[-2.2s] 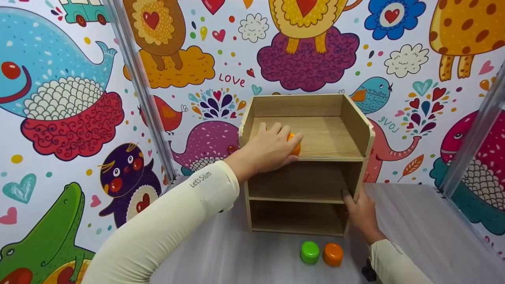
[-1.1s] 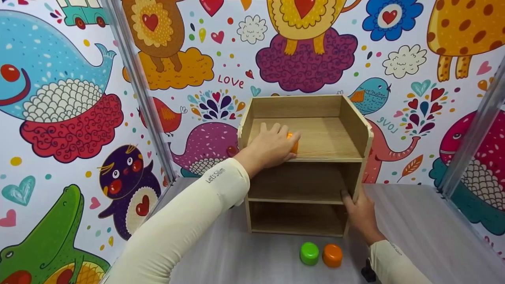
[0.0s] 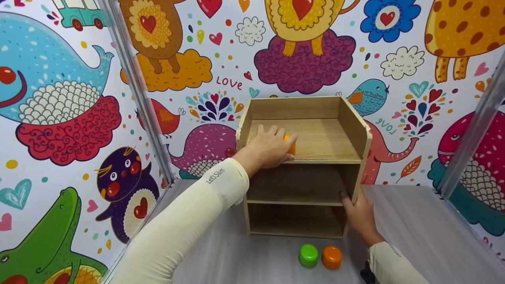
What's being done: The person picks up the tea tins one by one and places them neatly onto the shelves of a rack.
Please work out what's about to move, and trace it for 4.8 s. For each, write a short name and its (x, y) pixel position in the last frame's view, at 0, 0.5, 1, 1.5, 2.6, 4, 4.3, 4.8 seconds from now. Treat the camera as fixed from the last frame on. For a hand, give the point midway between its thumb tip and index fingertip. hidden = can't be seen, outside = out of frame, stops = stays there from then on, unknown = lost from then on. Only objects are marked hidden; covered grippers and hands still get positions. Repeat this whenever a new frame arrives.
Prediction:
left hand: (295, 151) (295, 150) (295, 150) (294, 150) (301, 149) (318, 212) (319, 228) (322, 237)

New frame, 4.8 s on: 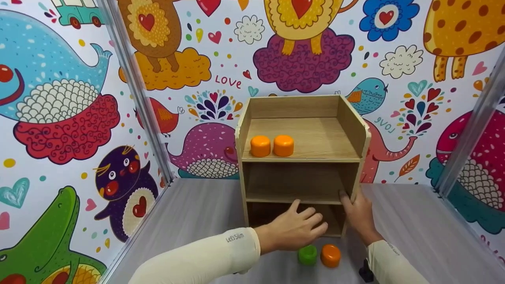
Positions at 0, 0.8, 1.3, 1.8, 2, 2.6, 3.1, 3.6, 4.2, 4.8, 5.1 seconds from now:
green tea tin: (307, 254) (307, 254) (307, 254) (307, 254) (307, 254) (310, 253) (309, 252) (309, 253) (309, 253) (306, 242) (307, 237)
left hand: (320, 235) (313, 243) (311, 252) (311, 259) (313, 262) (316, 263) (316, 263) (316, 263) (315, 265) (314, 252) (314, 247)

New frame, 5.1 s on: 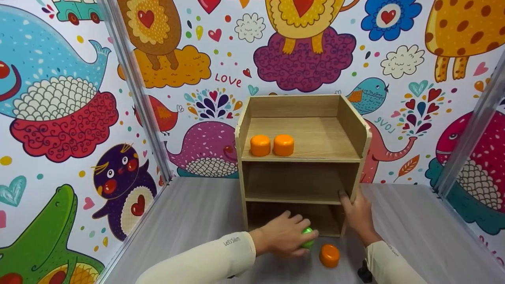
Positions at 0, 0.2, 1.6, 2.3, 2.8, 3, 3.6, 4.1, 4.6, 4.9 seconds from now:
green tea tin: (306, 237) (308, 235) (319, 206) (324, 179) (323, 164) (322, 157) (315, 144) (310, 145) stops
left hand: (313, 247) (313, 244) (326, 214) (332, 186) (332, 172) (331, 165) (322, 150) (318, 150) stops

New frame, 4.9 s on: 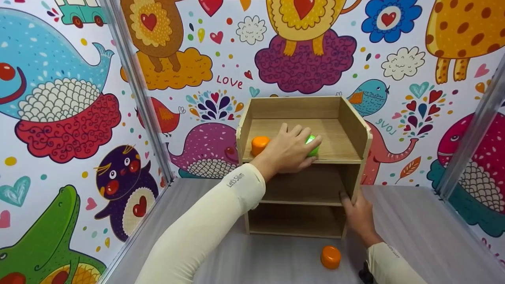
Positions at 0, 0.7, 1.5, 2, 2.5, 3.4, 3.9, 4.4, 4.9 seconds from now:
left hand: (318, 151) (318, 150) (316, 150) (315, 151) (316, 150) (320, 148) (329, 163) (337, 195) (335, 222)

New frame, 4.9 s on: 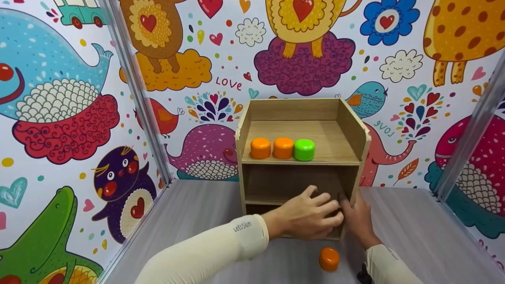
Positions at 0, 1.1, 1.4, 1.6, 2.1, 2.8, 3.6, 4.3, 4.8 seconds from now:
left hand: (334, 224) (334, 254) (335, 261) (335, 265) stops

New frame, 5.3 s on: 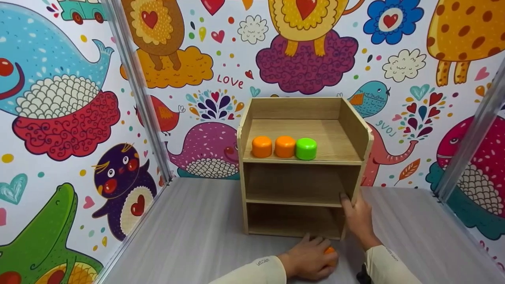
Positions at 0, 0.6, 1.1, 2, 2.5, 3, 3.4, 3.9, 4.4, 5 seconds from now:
orange tea tin: (329, 255) (328, 256) (327, 250) (344, 215) (351, 195) (351, 172) (341, 154) (336, 145) stops
left hand: (334, 268) (334, 268) (332, 263) (349, 227) (357, 205) (359, 181) (351, 161) (344, 150) stops

